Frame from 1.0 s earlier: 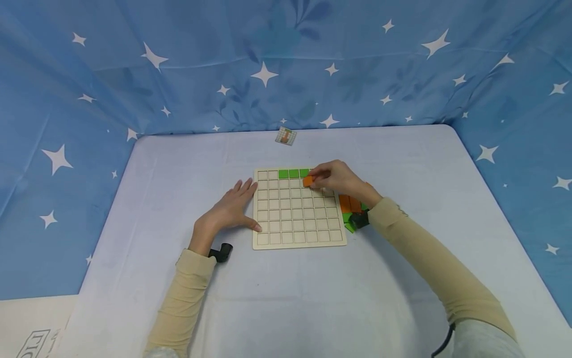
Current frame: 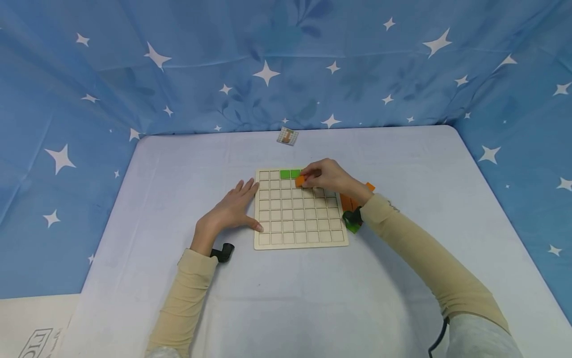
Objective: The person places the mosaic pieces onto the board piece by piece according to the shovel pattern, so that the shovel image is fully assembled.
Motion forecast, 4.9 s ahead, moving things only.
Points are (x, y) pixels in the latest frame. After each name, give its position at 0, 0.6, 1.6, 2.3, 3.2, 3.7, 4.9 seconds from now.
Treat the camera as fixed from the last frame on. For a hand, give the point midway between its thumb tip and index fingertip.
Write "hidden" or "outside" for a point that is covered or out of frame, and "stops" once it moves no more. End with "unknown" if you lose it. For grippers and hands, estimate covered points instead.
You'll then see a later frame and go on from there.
right hand: (305, 180) (301, 181) (302, 184) (312, 183) (335, 189) (346, 193) (348, 194)

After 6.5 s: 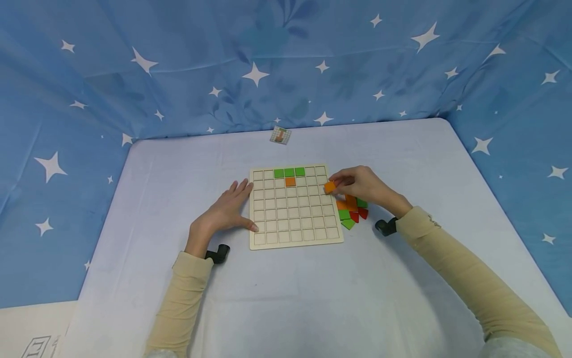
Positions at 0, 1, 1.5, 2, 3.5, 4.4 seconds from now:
orange square tile: (330, 187) (317, 187) (310, 188) (304, 189) (291, 191) (291, 191)
right hand: (337, 187) (323, 187) (315, 188) (308, 189) (296, 192) (310, 192)

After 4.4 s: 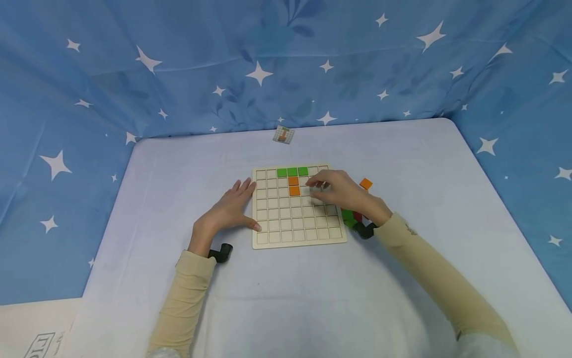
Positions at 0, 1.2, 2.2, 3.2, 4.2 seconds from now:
orange square tile: hidden hidden (353, 198) (352, 198) (343, 191)
right hand: (313, 191) (341, 184) (356, 196) (355, 197) (350, 191)

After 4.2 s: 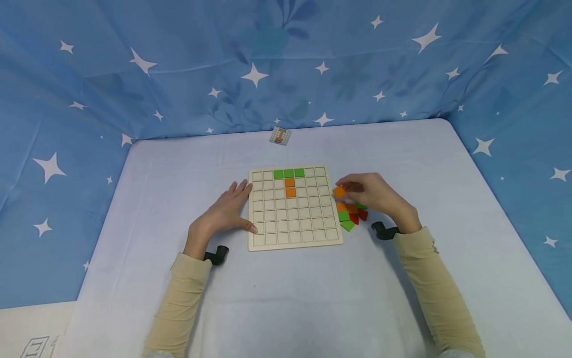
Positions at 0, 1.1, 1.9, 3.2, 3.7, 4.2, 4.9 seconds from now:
orange square tile: (340, 192) (329, 195) (319, 198) (295, 200) (291, 201) stops
right hand: (346, 192) (336, 196) (325, 199) (301, 202) stops

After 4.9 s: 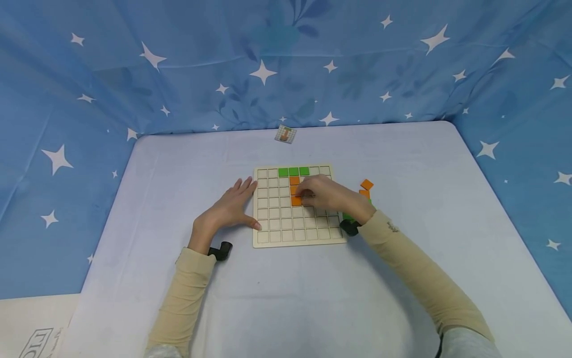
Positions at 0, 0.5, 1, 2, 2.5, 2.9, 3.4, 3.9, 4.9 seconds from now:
right hand: (304, 201) (316, 200) (331, 201) (349, 205) (350, 207) (350, 208) (349, 206) (349, 202) (345, 200)

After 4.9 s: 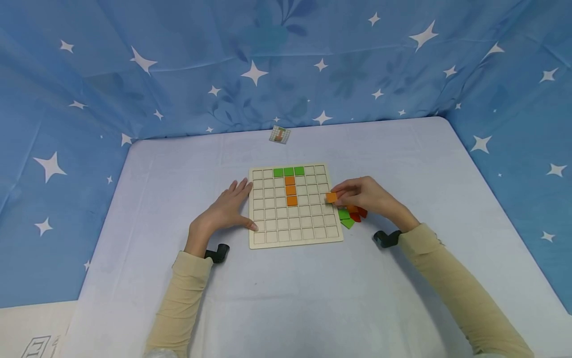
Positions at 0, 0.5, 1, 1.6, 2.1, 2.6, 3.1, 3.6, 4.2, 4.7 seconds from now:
orange square tile: (332, 198) (323, 201) (311, 205) (303, 208) (300, 208) (295, 211) stops
right hand: (339, 198) (329, 203) (318, 207) (309, 210) (306, 209) (301, 212) (299, 212) (299, 214) (311, 207) (336, 198)

